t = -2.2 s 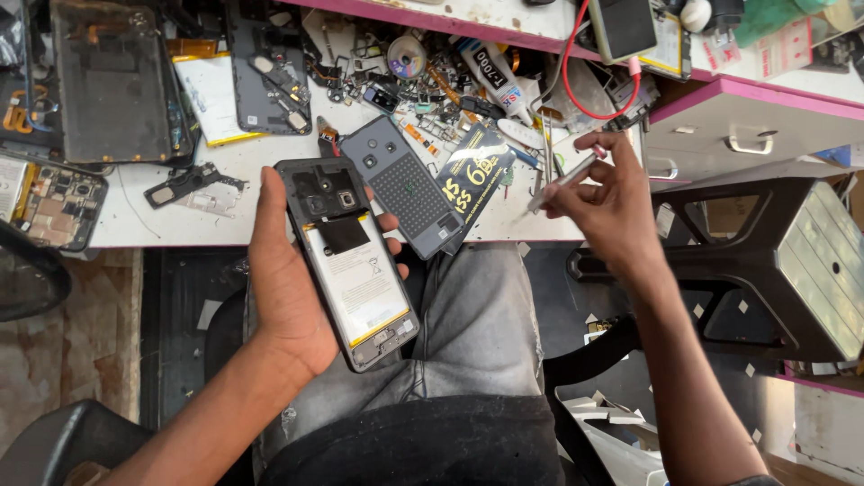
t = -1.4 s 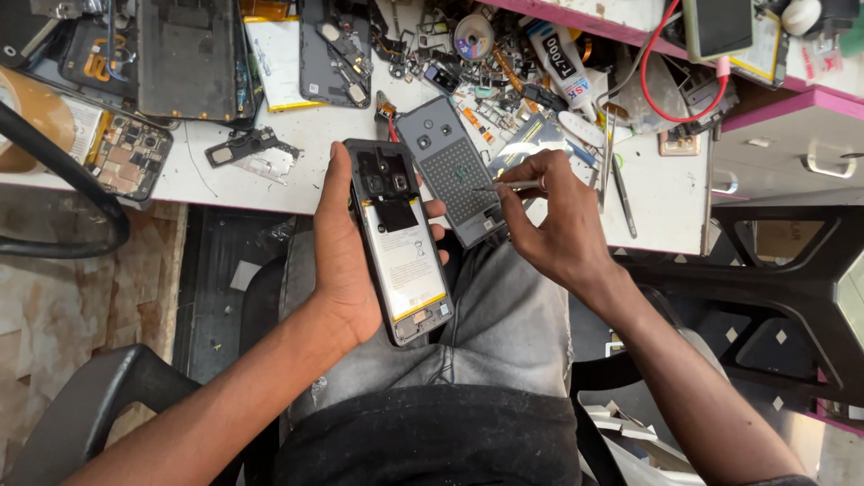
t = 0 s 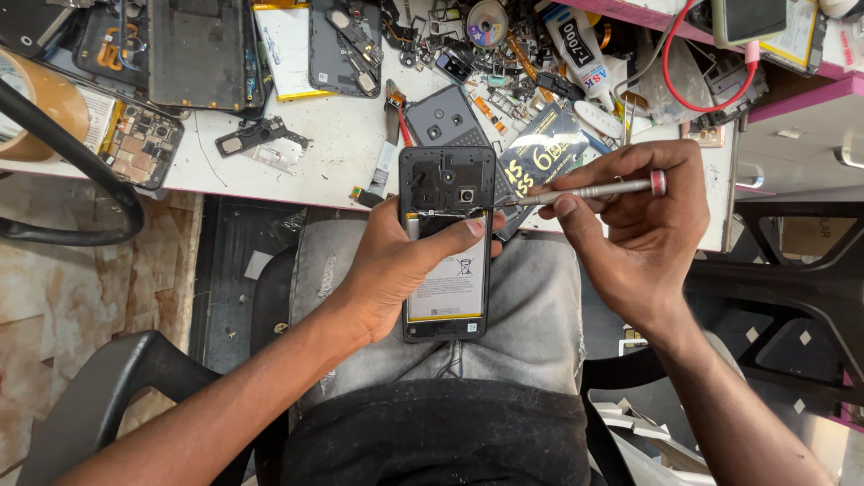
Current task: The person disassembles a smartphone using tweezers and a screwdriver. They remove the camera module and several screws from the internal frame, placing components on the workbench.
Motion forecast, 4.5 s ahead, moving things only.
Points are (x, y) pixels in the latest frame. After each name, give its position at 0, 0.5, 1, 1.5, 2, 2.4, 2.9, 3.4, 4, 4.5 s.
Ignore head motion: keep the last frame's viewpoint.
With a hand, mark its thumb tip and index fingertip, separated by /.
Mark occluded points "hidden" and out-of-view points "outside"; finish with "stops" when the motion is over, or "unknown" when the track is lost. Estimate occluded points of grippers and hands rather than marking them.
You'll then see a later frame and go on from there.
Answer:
silver precision screwdriver with red cap: (589, 192) (585, 199) (598, 215) (575, 229) (577, 228) (578, 227) (577, 226) (577, 232) (556, 246) (540, 237)
left hand: (479, 228)/(484, 211) (479, 223)/(485, 215) (476, 218)/(483, 216) (471, 216)/(484, 214) (472, 215)/(484, 213) (471, 216)/(482, 214) (471, 221)/(484, 219) (469, 223)/(479, 221) (471, 227)/(477, 228) (467, 227)/(466, 239)
right hand: (568, 193)/(619, 171) (562, 201)/(613, 177) (575, 213)/(641, 187) (554, 229)/(614, 209) (553, 227)/(614, 210) (557, 228)/(618, 208) (556, 225)/(613, 203) (558, 230)/(617, 211) (526, 241)/(571, 230) (505, 252)/(534, 217)

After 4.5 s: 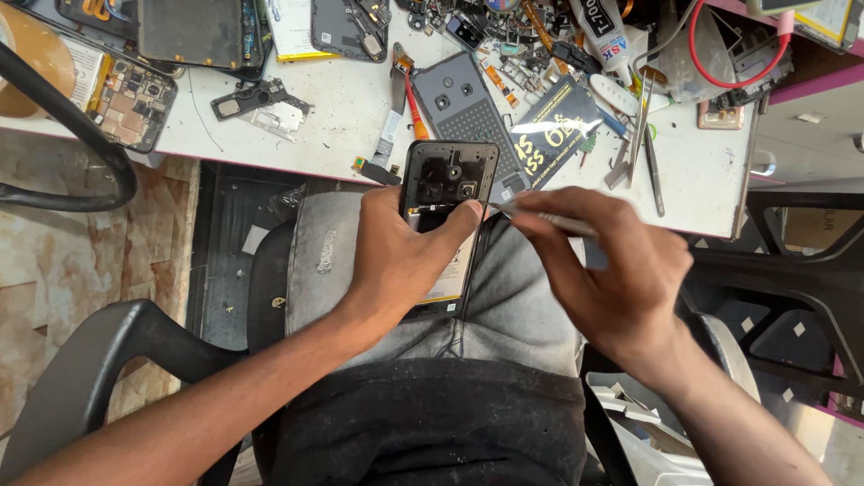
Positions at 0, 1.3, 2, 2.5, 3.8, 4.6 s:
opened black smartphone with white battery: (445, 227) (425, 239) (429, 240) (427, 238) (430, 229) (438, 231)
silver precision screwdriver with red cap: (556, 220) (603, 159) (544, 139) (557, 139) (576, 171) (592, 157)
left hand: (477, 206)/(475, 219) (457, 203)/(459, 200) (461, 204)/(459, 207) (458, 203)/(456, 205) (463, 200)/(463, 207) (476, 211)/(473, 209)
right hand: (517, 235)/(551, 198) (572, 152)/(599, 152) (539, 140)/(553, 136) (547, 135)/(564, 133) (576, 164)/(606, 154) (594, 144)/(619, 147)

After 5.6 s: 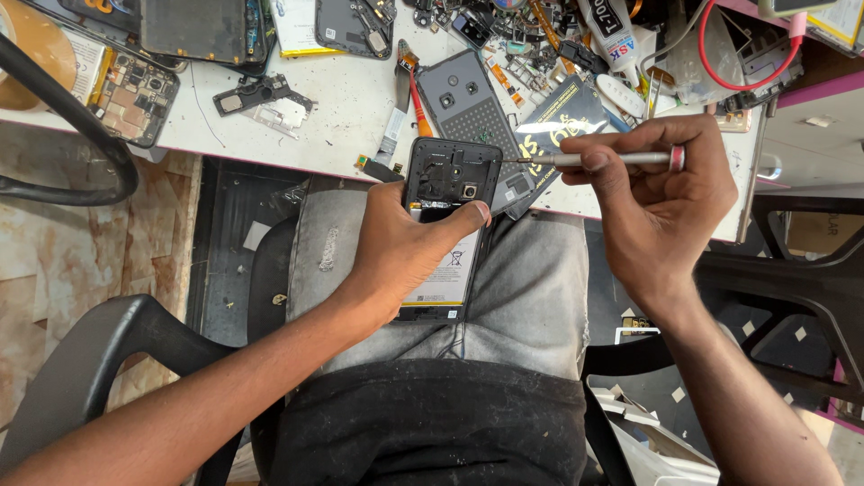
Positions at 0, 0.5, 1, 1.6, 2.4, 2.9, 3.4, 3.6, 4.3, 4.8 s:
opened black smartphone with white battery: (445, 232) (445, 231) (440, 236) (453, 263) (461, 268) (452, 263) (458, 262) (533, 280) (479, 250) (469, 254)
silver precision screwdriver with red cap: (601, 159) (580, 192) (568, 172) (570, 172) (673, 115) (639, 124) (635, 122) (631, 123) (550, 135) (556, 132)
left hand: (483, 213)/(478, 212) (477, 218)/(468, 232) (477, 211)/(469, 227) (491, 233)/(477, 243) (535, 305)/(563, 264) (539, 327)/(565, 289) (538, 320)/(556, 285) (508, 266)/(531, 229) (515, 264)/(494, 268) (499, 255)/(472, 267)
right hand: (601, 146)/(633, 141) (549, 183)/(583, 174) (537, 202)/(599, 140) (532, 179)/(587, 123) (687, 107)/(702, 109) (652, 102)/(664, 107) (643, 105)/(656, 106) (628, 113)/(657, 100) (547, 134)/(565, 128) (553, 131)/(571, 125)

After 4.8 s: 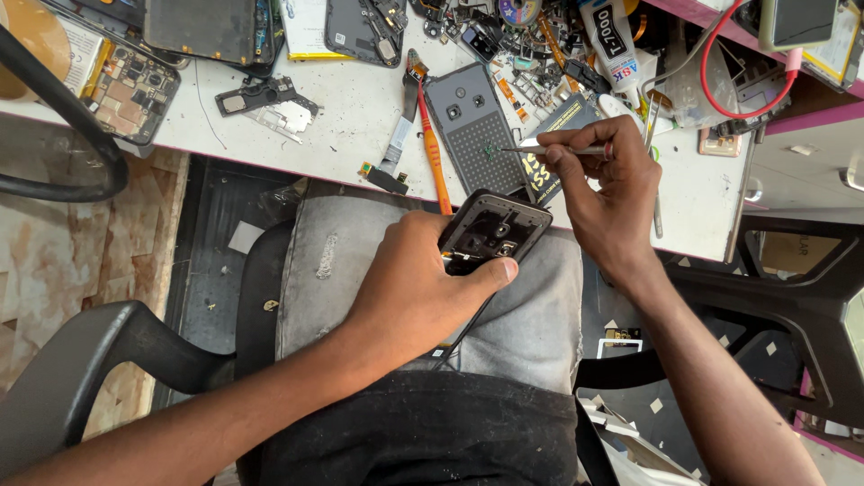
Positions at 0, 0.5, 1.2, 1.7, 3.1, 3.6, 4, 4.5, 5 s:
opened black smartphone with white battery: (475, 267) (440, 246) (436, 243) (442, 250) (447, 272) (442, 276) (443, 276) (440, 268) (441, 266)
silver precision screwdriver with red cap: (562, 150) (605, 158) (626, 180) (601, 190) (591, 205) (574, 198) (571, 193) (565, 175) (573, 172)
left hand: (506, 270)/(477, 280) (484, 230)/(472, 237) (477, 223)/(468, 228) (489, 230)/(476, 231) (485, 248)/(457, 261) (482, 251)/(454, 262) (482, 250)/(458, 254) (481, 243)/(468, 243) (481, 244)/(469, 246)
right hand: (559, 149)/(577, 144) (602, 149)/(630, 153) (625, 170)/(657, 170) (596, 183)/(628, 185) (552, 203)/(608, 161) (548, 213)/(598, 169) (560, 200)/(595, 163) (549, 176)/(574, 168) (559, 173)/(586, 162)

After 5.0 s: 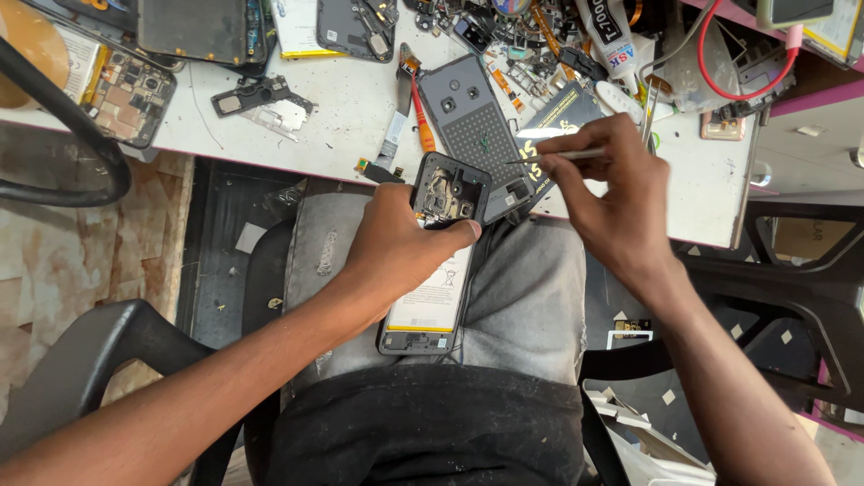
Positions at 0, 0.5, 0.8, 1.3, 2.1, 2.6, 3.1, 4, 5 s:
opened black smartphone with white battery: (435, 255) (440, 259) (451, 271) (452, 273) (451, 273) (443, 272) (442, 279) (441, 289) (439, 282)
silver precision screwdriver with red cap: (564, 155) (598, 160) (590, 160) (586, 160) (586, 160) (569, 180) (567, 190) (564, 192) (544, 141)
left hand: (474, 232)/(463, 234) (486, 237)/(475, 238) (499, 252)/(484, 230) (499, 256)/(487, 227) (499, 256)/(482, 218) (490, 251)/(474, 226) (485, 258)/(459, 253) (481, 270)/(461, 266) (482, 260)/(458, 254)
right hand: (551, 157)/(577, 145) (593, 155)/(626, 138) (577, 156)/(610, 141) (573, 156)/(606, 141) (575, 156)/(607, 140) (554, 183)/(593, 169) (535, 198)/(564, 159) (536, 200)/(577, 144) (549, 146)/(559, 139)

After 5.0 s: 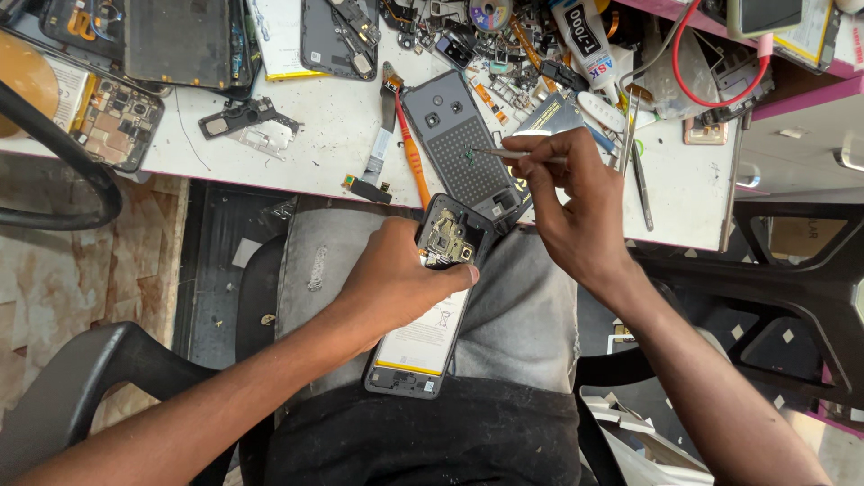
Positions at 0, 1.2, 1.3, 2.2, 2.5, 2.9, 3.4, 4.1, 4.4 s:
silver precision screwdriver with red cap: (527, 157) (544, 174) (541, 174) (538, 174) (538, 175) (539, 173) (540, 174) (539, 175) (555, 181)
left hand: (471, 274)/(449, 269) (477, 268)/(461, 237) (480, 269)/(461, 236) (482, 278)/(462, 262) (481, 278)/(461, 262) (483, 282)/(465, 264) (484, 282)/(464, 266) (473, 271)/(451, 262) (484, 240)/(476, 252)
right hand: (532, 161)/(541, 155) (553, 171)/(569, 153) (552, 170)/(566, 154) (548, 167)/(563, 154) (548, 167)/(563, 154) (550, 167)/(564, 153) (549, 168)/(563, 152) (548, 163)/(559, 151) (554, 170)/(581, 162)

